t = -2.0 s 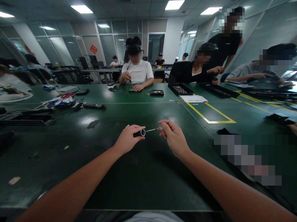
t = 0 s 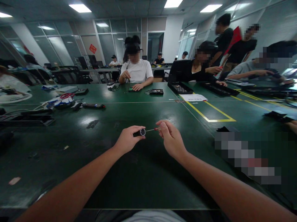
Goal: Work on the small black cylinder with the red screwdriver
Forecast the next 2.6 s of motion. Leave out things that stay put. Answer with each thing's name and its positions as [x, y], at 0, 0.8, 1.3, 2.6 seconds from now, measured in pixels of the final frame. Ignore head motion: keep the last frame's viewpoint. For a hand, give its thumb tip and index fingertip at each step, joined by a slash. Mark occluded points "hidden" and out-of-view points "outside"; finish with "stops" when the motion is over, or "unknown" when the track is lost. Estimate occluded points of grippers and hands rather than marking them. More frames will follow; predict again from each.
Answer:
small red screwdriver: [156, 129] [155, 127] [158, 127] [162, 122]
left hand: [144, 137]/[146, 128] [143, 136]/[145, 127] [143, 137]/[146, 128] [148, 138]/[149, 138]
right hand: [162, 124]/[155, 126] [159, 123]/[156, 125] [164, 120]/[162, 124] [172, 114]/[169, 117]

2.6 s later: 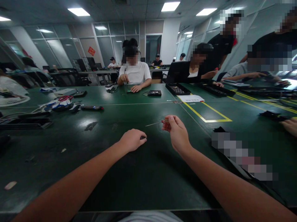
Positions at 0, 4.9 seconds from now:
small black cylinder with silver rim: [142, 138] [35, 127]
small red screwdriver: [160, 123] [156, 127]
left hand: [146, 139]/[147, 139] [42, 124]/[45, 117]
right hand: [169, 115]/[166, 118] [161, 118]/[158, 123]

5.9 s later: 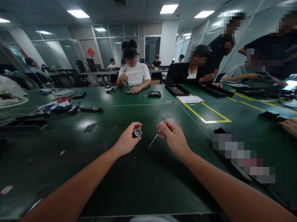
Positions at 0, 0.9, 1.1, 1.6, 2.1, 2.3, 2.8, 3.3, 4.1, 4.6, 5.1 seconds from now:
small red screwdriver: [157, 135] [155, 128] [152, 129] [153, 134] [154, 135] [153, 132] [153, 131] [153, 132] [153, 131] [158, 129] [156, 128]
left hand: [139, 138]/[142, 127] [144, 140]/[146, 130] [143, 138]/[144, 127] [143, 140]/[145, 130] [144, 140]/[146, 131] [143, 140]/[145, 131] stops
right hand: [159, 122]/[157, 128] [158, 125]/[156, 124] [156, 129]/[153, 128] [157, 129]/[153, 126] [156, 129]/[151, 127] [155, 130]/[152, 127] [157, 128]/[154, 124] [156, 129]/[153, 125] [156, 128]/[153, 126] [163, 121]/[161, 125] [160, 122]/[158, 124]

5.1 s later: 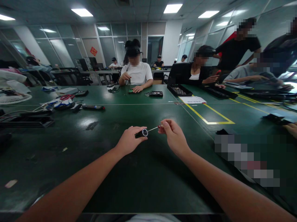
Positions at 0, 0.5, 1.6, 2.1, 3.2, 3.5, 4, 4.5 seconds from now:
right hand: [163, 122]/[160, 124] [163, 125]/[158, 125] [162, 125]/[158, 125] [160, 127]/[157, 125] [166, 120]/[163, 123] [164, 121]/[161, 125] stops

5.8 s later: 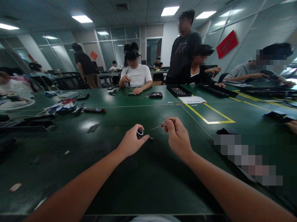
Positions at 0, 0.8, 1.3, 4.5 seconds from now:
small black cylinder with silver rim: [140, 133] [137, 135] [121, 166] hidden
left hand: [147, 135]/[144, 131] [143, 136]/[143, 138] [126, 184]/[135, 159] unknown
right hand: [168, 120]/[164, 123] [167, 121]/[163, 123] [168, 121]/[164, 123] [161, 124]/[158, 127]

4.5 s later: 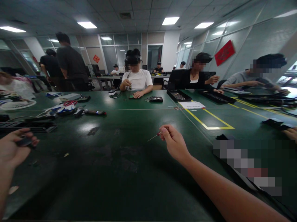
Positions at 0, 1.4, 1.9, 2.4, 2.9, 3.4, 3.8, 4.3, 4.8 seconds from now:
right hand: [162, 128]/[159, 132] [161, 131]/[159, 130] [158, 136]/[155, 134] [161, 133]/[157, 133] [161, 133]/[156, 131] [161, 131]/[155, 132] [161, 133]/[156, 133] [157, 135]/[156, 135] [160, 131]/[158, 132]

